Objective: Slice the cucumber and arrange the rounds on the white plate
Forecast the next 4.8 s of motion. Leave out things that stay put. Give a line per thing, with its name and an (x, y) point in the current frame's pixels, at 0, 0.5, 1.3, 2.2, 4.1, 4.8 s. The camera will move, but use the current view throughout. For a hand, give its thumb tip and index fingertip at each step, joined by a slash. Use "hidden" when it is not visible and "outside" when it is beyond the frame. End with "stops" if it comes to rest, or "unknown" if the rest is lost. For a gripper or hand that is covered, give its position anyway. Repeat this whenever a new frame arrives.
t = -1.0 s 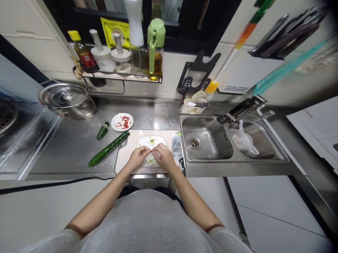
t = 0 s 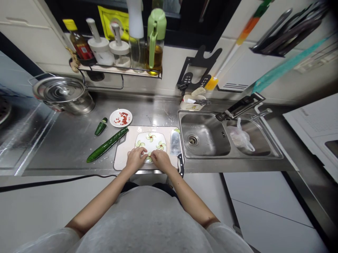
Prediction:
left hand: (147, 154)/(146, 152) (149, 155)/(148, 153) (148, 153)/(147, 152) (127, 124)/(127, 124) (121, 112)/(121, 114) (138, 128)/(139, 129)
right hand: (152, 155)/(152, 157) (152, 155)/(152, 157) (153, 153)/(153, 155) (160, 146)/(158, 147) (161, 144)/(160, 146) (144, 128)/(144, 131)

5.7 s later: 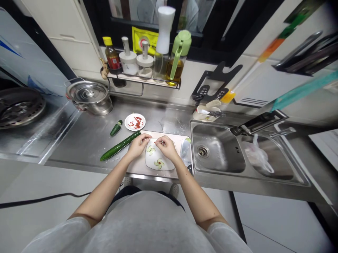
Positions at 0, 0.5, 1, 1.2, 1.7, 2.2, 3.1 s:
left hand: (148, 139)/(151, 138) (147, 146)/(148, 145) (149, 148)/(149, 146) (149, 148)/(149, 147) (149, 148)/(149, 146) (149, 148)/(149, 146) (146, 156)/(145, 152)
right hand: (157, 142)/(156, 144) (153, 148)/(153, 151) (152, 148)/(152, 150) (152, 148)/(152, 150) (152, 148)/(152, 150) (152, 148)/(152, 150) (177, 162)/(176, 159)

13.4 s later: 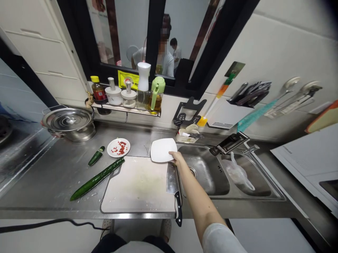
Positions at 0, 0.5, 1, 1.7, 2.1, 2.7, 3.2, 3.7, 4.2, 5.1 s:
plain white square plate: (163, 150) (160, 149) (158, 148) stops
long cucumber: (98, 179) (98, 179) (98, 179) (98, 179) (98, 179) (97, 180) (97, 177) (107, 183) (115, 189) (117, 190)
black-handled cleaver: (173, 184) (173, 184) (173, 184) (173, 184) (173, 184) (173, 185) (171, 187) (171, 189) (165, 184) (153, 180)
right hand: (168, 152)/(170, 150) (164, 150)/(166, 148) (162, 151)/(166, 150) (161, 152)/(167, 151) (171, 162)/(174, 162) (174, 197)/(177, 192) (173, 196)/(175, 193) (172, 195)/(171, 194) (169, 195)/(168, 192) (156, 195)/(155, 193)

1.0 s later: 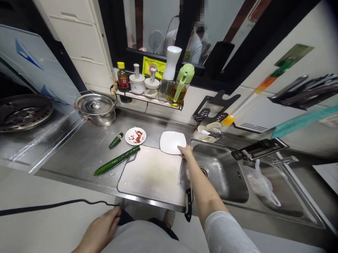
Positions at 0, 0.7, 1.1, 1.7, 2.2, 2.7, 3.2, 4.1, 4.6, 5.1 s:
long cucumber: (117, 161) (117, 161) (117, 161) (116, 163) (116, 161) (124, 168) (130, 174) stops
black-handled cleaver: (184, 181) (184, 181) (184, 181) (186, 182) (184, 184) (183, 185) (178, 179) (166, 173) (159, 175) (158, 174)
left hand: (126, 218)/(127, 214) (141, 184)/(142, 182) (145, 172)/(145, 169) (130, 161)/(128, 153) (127, 158)/(125, 151) (133, 167)/(134, 160) (140, 175)/(142, 168) (150, 173)/(154, 169) stops
right hand: (177, 146)/(181, 146) (176, 147)/(182, 147) (186, 159)/(189, 159) (185, 193)/(189, 189) (185, 192)/(187, 190) (183, 191)/(183, 190) (181, 191)/(180, 187) (169, 188)/(167, 186) (163, 192)/(160, 188) (161, 192)/(159, 185)

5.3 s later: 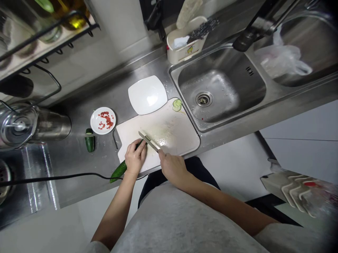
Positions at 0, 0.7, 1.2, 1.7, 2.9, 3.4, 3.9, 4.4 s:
black-handled cleaver: (151, 143) (151, 143) (150, 142) (149, 139) (148, 136) (162, 141) (162, 140) (166, 132)
thin cucumber slice: hidden hidden hidden hidden hidden (155, 136) (146, 128) (138, 126)
left hand: (144, 146)/(146, 141) (144, 146)/(146, 142) (144, 146)/(146, 141) (144, 146)/(147, 140) (143, 145)/(145, 139) (146, 140)/(144, 131) (144, 128)/(144, 127) (135, 134)/(136, 131)
right hand: (164, 157)/(160, 151) (164, 158)/(160, 150) (162, 157)/(159, 152) (162, 154)/(159, 150) (159, 149)/(156, 148) (170, 150)/(165, 139) (174, 149)/(169, 139) (177, 144)/(174, 138)

